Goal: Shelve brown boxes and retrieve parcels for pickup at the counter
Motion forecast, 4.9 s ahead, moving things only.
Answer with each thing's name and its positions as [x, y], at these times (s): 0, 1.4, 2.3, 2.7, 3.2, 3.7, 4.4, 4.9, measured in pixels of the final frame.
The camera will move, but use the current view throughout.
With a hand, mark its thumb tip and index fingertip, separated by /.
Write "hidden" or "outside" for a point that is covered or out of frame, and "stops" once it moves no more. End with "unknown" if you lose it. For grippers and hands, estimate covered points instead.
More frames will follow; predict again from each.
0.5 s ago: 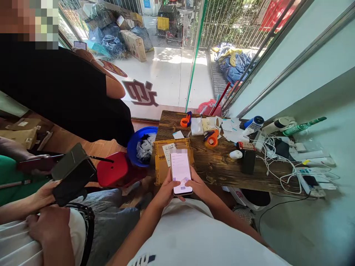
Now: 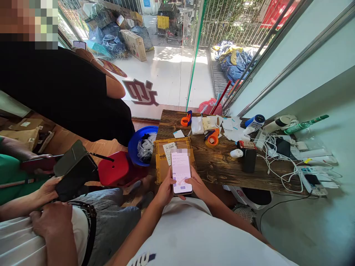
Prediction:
right hand: [185, 181]/[182, 169] [184, 178]/[182, 167] [187, 163]/[185, 170] [187, 182]/[183, 169] [185, 181]/[182, 170] [187, 186]/[183, 171] [195, 174]/[182, 170] [187, 181]/[182, 173]

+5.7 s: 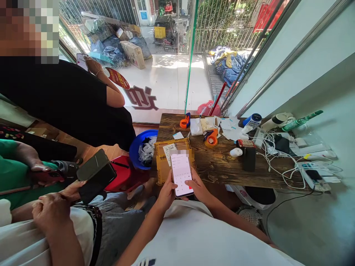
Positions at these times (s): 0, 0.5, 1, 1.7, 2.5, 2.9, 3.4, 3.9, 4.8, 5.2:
right hand: [185, 182]/[182, 171] [185, 182]/[183, 172] [185, 182]/[182, 171] [183, 180]/[182, 170] [184, 179]/[181, 171] [183, 179]/[179, 169] [183, 180]/[180, 170] [182, 180]/[180, 170] [185, 167]/[182, 168] [185, 178]/[182, 167]

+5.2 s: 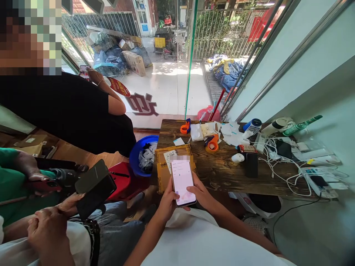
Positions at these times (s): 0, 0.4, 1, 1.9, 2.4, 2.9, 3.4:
left hand: [179, 198]/[177, 172] [180, 194]/[178, 172] [180, 185]/[175, 171] [178, 193]/[175, 170] [180, 195]/[175, 172] [178, 197]/[178, 174] [177, 192]/[178, 174]

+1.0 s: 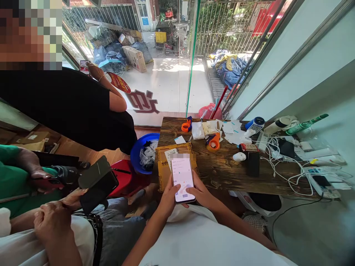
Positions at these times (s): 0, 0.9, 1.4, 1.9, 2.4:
left hand: [181, 185]/[176, 170] [179, 193]/[176, 169] [181, 195]/[176, 171] [179, 196]/[179, 174] [178, 192]/[179, 173]

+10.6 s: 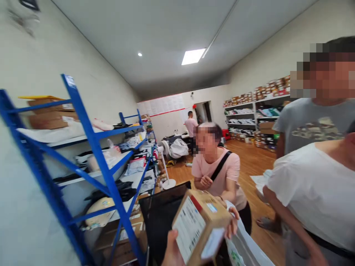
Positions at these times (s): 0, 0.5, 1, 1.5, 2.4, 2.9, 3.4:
small brown box with white label: [200, 228] [131, 155] [220, 204] [227, 209] [232, 228] [230, 226] [229, 232]
left hand: [174, 228]/[194, 222] [131, 167]/[133, 163] [214, 214]/[214, 207] [220, 221]/[221, 212] [226, 237]/[226, 228] [225, 236]/[225, 226] [223, 242]/[224, 233]

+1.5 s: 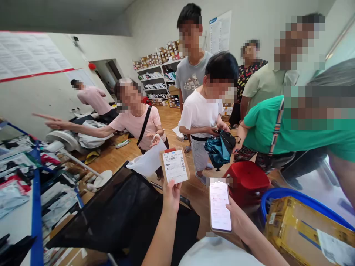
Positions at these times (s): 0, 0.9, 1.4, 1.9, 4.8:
smartphone: [220, 205] [213, 201] [214, 205] [212, 207] [184, 200]
small brown box with white label: [175, 166] [181, 175] [180, 174] [180, 179] [174, 168]
left hand: [174, 179]/[171, 171] [180, 186]/[177, 178] [179, 185]/[176, 177] [179, 191]/[177, 183] [172, 178]/[186, 181]
right hand: [226, 203]/[219, 193] [219, 188]/[210, 189] [214, 193]/[210, 193] [215, 189]/[207, 194] [188, 185]/[181, 184]

